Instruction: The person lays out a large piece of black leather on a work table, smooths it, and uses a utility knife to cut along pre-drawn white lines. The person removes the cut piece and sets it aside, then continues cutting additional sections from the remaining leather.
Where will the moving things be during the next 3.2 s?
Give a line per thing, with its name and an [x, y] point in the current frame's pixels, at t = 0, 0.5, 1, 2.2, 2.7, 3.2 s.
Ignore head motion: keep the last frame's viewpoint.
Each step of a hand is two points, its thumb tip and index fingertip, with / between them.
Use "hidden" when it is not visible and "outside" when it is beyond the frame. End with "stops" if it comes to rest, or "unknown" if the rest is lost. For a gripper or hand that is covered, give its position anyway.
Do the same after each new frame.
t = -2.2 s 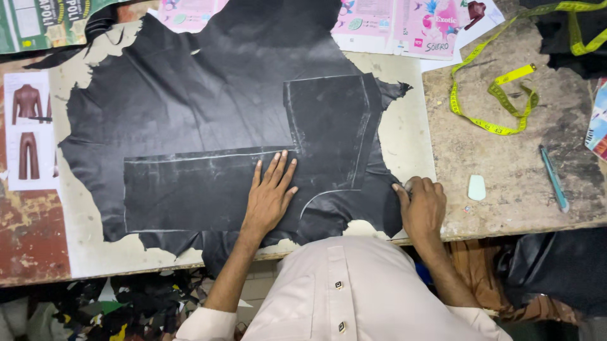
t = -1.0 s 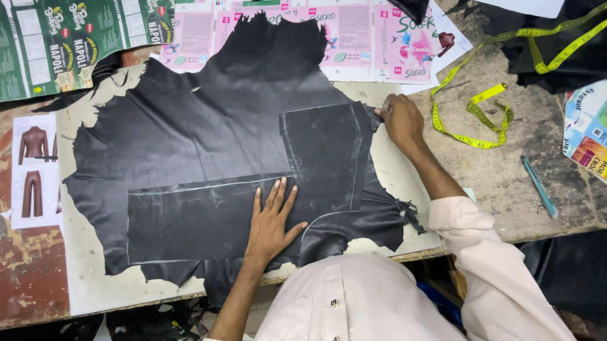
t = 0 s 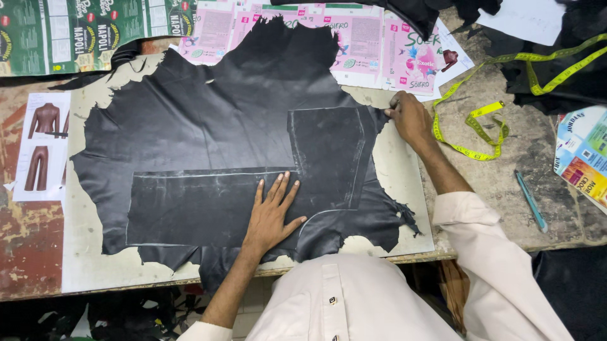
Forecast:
left hand: [307, 218]/[297, 181] [303, 218]/[294, 181] [305, 218]/[297, 181] [140, 232]/[148, 219] [142, 227]/[146, 214] [139, 231]/[141, 217]
right hand: [387, 112]/[394, 105] [343, 208]/[343, 187] [343, 215]/[349, 193] [363, 209]/[366, 195] stops

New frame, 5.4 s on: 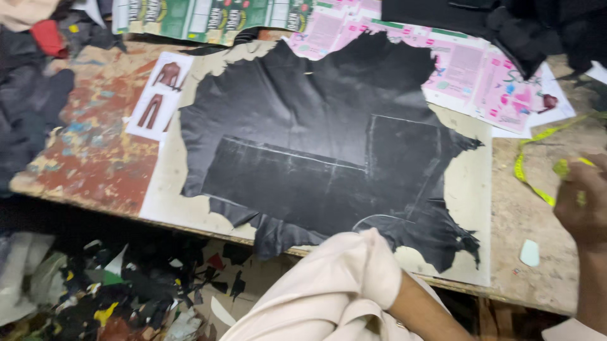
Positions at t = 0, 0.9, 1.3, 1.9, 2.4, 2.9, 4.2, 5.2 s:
teal utility knife: hidden outside outside [459, 171] [456, 168] [419, 242] [452, 141] [478, 223]
left hand: outside [420, 194]/[437, 168] [419, 195]/[441, 167] [423, 200]/[447, 169] [425, 204]/[450, 171] [425, 205]/[450, 173] [424, 175]/[440, 137] [432, 170]/[449, 131]
right hand: [570, 170]/[575, 162] [600, 276]/outside outside [454, 170]/[467, 155] [452, 164]/[461, 149] [415, 240]/[427, 227] [452, 143]/[450, 130] [484, 230]/[478, 219]

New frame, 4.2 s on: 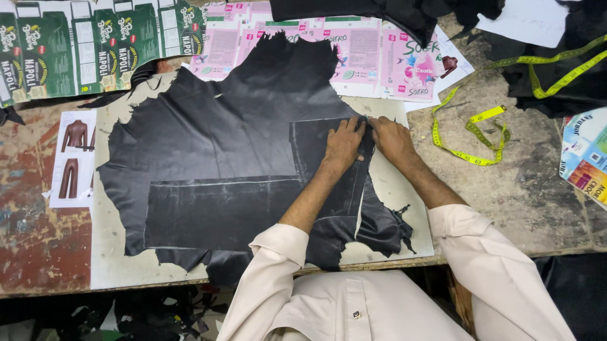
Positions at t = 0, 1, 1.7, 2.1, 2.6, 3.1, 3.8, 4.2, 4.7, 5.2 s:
teal utility knife: [371, 125] [410, 198] [420, 208] [477, 168] [482, 172] [466, 150] [336, 176] [298, 204] [291, 240] [293, 235]
ragged black leather offcut: [383, 227] [383, 227] [380, 249] [372, 243] stops
left hand: [360, 160]/[363, 121] [363, 156]/[366, 116] [298, 251]/[298, 240] [337, 290]/[342, 276] [358, 303]/[364, 295] [300, 278]/[296, 266] [297, 238]/[270, 230] [304, 241]/[269, 228] stops
right hand: [371, 127]/[366, 114] [415, 204]/[409, 193] [423, 205]/[428, 216] [488, 170]/[485, 167] [490, 174]/[490, 172] [479, 153]/[469, 144] [349, 170]/[337, 177] [308, 198]/[307, 199] [299, 226]/[287, 237] [299, 224]/[289, 229]

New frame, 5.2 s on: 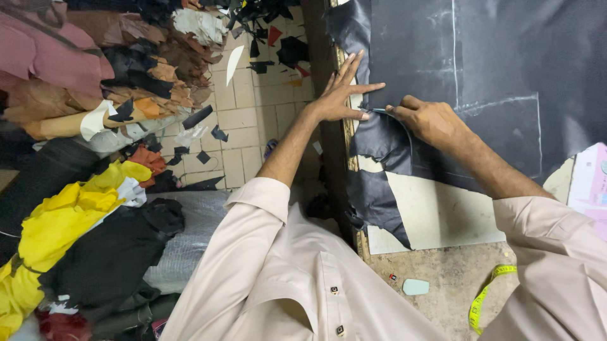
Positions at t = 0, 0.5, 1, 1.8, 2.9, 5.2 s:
teal utility knife: [383, 112] [400, 118] [419, 153] [427, 184] outside [392, 167]
left hand: [374, 126]/[388, 86] [374, 125]/[391, 85] [374, 123]/[392, 84] [380, 121]/[400, 77] outside unknown
right hand: [398, 119]/[389, 108] [418, 130]/[409, 116] [423, 163]/[423, 147] [426, 194]/[432, 179] outside [391, 175]/[395, 157]

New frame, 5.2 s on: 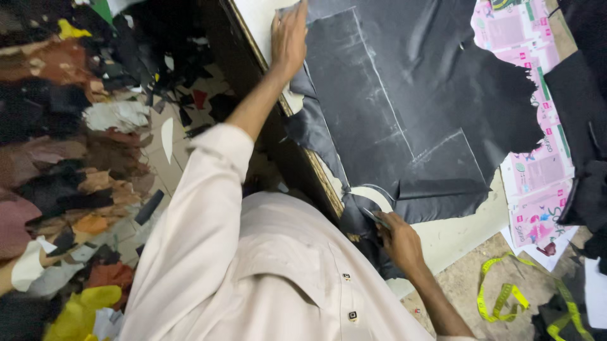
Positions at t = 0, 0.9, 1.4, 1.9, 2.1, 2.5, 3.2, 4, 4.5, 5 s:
teal utility knife: [377, 220] [482, 302] [446, 257] [412, 203] [430, 230] [404, 232] [399, 236] [411, 223] [419, 212] [384, 177]
ragged black leather offcut: [360, 223] [437, 282] hidden hidden hidden hidden hidden hidden hidden hidden
right hand: [380, 227]/[377, 211] [467, 295]/[473, 298] [440, 258]/[442, 248] [413, 207]/[416, 196] [425, 228]/[428, 227] [397, 224]/[414, 219] [390, 229]/[408, 222] [397, 222]/[413, 217] [406, 216]/[417, 209] [396, 184]/[384, 172]

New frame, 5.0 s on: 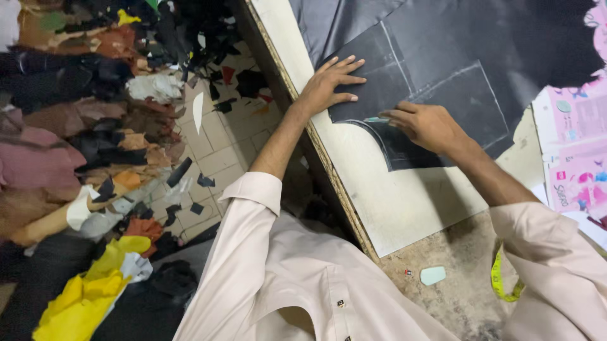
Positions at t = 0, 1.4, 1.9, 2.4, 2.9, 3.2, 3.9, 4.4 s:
black chalk-lined pattern piece: [375, 90] [375, 90] [375, 90] [375, 90] [375, 90] [377, 82] [382, 105] [383, 126]
teal utility knife: [381, 119] [393, 141] [410, 194] [370, 188] [408, 151] [405, 150] [419, 173] [422, 194]
left hand: [358, 103]/[367, 82] [360, 106]/[369, 87] [360, 105]/[369, 84] [362, 101]/[371, 79] [363, 101]/[374, 77] [371, 70]/[364, 34] outside outside
right hand: [396, 127]/[382, 112] [395, 147]/[388, 133] [411, 203]/[408, 185] [381, 189]/[375, 184] [400, 155]/[411, 143] [399, 152]/[409, 148] [408, 173]/[420, 169] [410, 188]/[421, 186]

